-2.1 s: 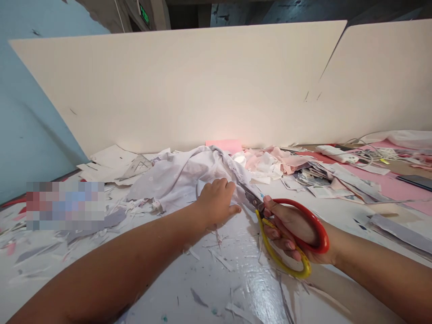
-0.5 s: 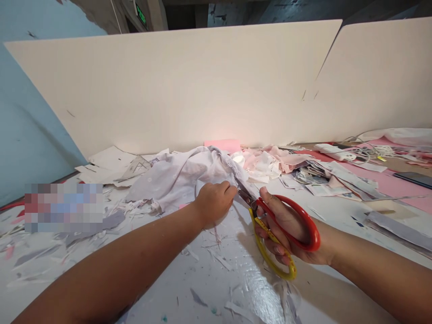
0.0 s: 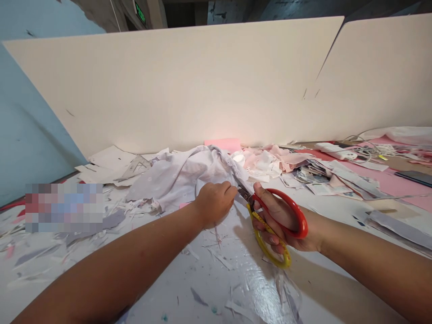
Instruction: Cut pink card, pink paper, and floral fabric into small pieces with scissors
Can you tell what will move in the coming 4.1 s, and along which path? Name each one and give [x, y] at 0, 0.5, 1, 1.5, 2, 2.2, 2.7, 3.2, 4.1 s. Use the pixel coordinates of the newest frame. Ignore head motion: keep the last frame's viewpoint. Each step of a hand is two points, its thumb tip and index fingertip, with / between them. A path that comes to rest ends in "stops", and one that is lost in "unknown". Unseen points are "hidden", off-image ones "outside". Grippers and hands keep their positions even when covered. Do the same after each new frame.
red and yellow scissors: [261, 211] [260, 211] [264, 213] [295, 224] [306, 213] [311, 208] [276, 212] [266, 214] [247, 217]
left hand: [229, 194]/[228, 199] [229, 195]/[228, 199] [232, 190]/[226, 193] [205, 184]/[205, 184] [240, 205]/[228, 200] [228, 205]/[225, 205] [209, 210]/[207, 212] [208, 201]/[205, 208] [211, 197]/[210, 205]
right hand: [253, 182]/[255, 209] [253, 190]/[262, 217] [259, 190]/[265, 229] [281, 205]/[292, 241] unknown

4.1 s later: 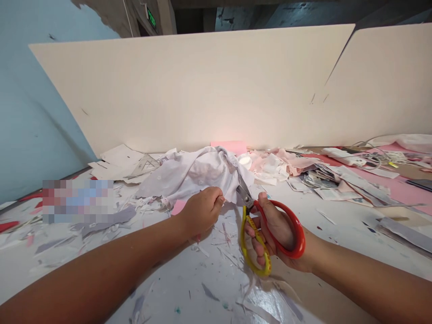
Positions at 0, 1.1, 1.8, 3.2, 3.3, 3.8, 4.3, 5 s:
red and yellow scissors: [258, 217] [277, 216] [296, 203] [286, 186] [283, 187] [270, 180] [270, 182] [270, 184]
left hand: [222, 197]/[220, 204] [199, 197]/[200, 199] [232, 228]/[232, 227] [253, 200]/[250, 199] [255, 204]/[252, 204] [258, 214]/[254, 212] [259, 216]/[254, 212] [258, 219]/[255, 215]
right hand: [260, 193]/[254, 231] [281, 190]/[268, 242] [287, 196]/[298, 211] [284, 166]/[279, 192] [285, 174]/[276, 192] [275, 170]/[266, 182] [270, 182]/[266, 183] [269, 183]/[271, 187]

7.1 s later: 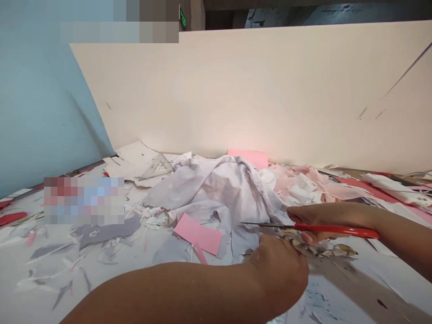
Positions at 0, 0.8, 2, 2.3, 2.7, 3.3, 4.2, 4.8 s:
red and yellow scissors: [308, 229] [306, 229] [302, 229] [301, 229] [293, 227] [295, 227] [295, 229] [287, 227]

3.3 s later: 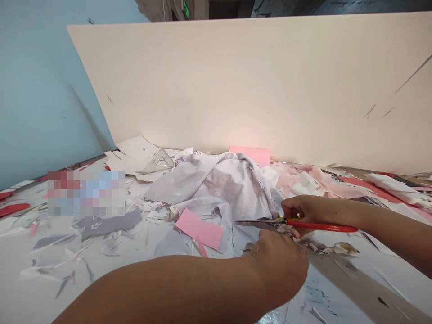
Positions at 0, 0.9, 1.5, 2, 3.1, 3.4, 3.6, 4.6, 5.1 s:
red and yellow scissors: [297, 224] [298, 226] [289, 224] [287, 224] [350, 239] [356, 267] [357, 292] outside [280, 316]
large pale lavender fabric: [217, 184] [217, 184] [217, 183] [217, 184] [217, 186] [220, 174] [220, 181] [217, 185] [215, 186]
left hand: [286, 264]/[287, 254] [291, 267]/[288, 253] [288, 267]/[288, 255] [288, 270]/[288, 252] [309, 276]/[294, 249] [241, 207]/[235, 212] [228, 217]/[224, 221] [227, 223]/[225, 230] [231, 227]/[229, 233]
right hand: [293, 234]/[298, 223] [292, 236]/[299, 229] [285, 233]/[293, 226] [280, 233]/[290, 228] [331, 237]/[347, 247] [325, 242]/[336, 264] [314, 245]/[338, 300] [262, 247]/outside [261, 244]/outside

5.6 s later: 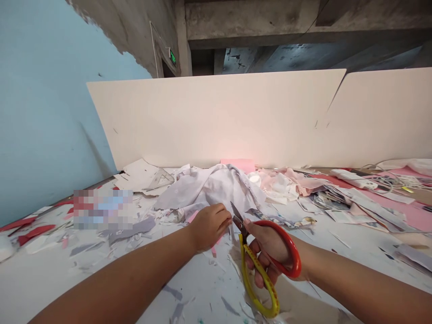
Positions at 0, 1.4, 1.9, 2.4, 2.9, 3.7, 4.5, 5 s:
red and yellow scissors: [254, 245] [278, 254] [283, 220] [293, 221] [312, 222] stops
small pink card: [194, 216] [194, 216] [194, 216] [194, 216] [194, 216] [194, 216] [205, 216] [246, 223]
small pale fabric piece: hidden [245, 223] [245, 223] [245, 223] [245, 223] [248, 221] [251, 223] [257, 214]
left hand: [230, 219]/[230, 224] [217, 206]/[218, 210] [221, 212]/[226, 213] [236, 217]/[237, 215] [235, 211]/[237, 216] [236, 221]/[232, 225] [194, 207]/[192, 210] [237, 212]/[234, 213]
right hand: [245, 216]/[247, 256] [260, 222]/[286, 283] [276, 224]/[273, 208] [296, 221]/[287, 207] [261, 221]/[251, 205] [261, 218]/[270, 217] [260, 216]/[262, 213] [259, 213]/[253, 206]

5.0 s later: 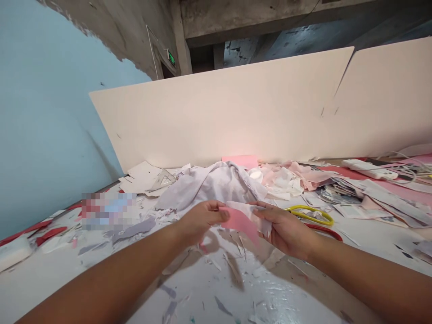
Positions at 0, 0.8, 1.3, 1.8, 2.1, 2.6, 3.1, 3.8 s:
small pink card: [238, 221] [239, 210] [241, 210] [240, 211] [243, 215] stops
small pale fabric piece: [250, 212] [239, 223] [239, 222] [239, 225] [241, 224] [239, 225] [242, 229] [240, 230]
left hand: [229, 211]/[228, 211] [226, 205]/[220, 205] [228, 206]/[222, 211] [227, 206]/[219, 213] [231, 210]/[223, 214] [227, 210]/[218, 216] [232, 216]/[225, 210] [229, 215]/[225, 215]
right hand: [252, 212]/[247, 203] [253, 208]/[253, 206] [253, 211]/[255, 205] [252, 210]/[253, 208] [256, 213]/[257, 203] [254, 211]/[258, 209] [256, 214]/[264, 204] [255, 217]/[260, 202]

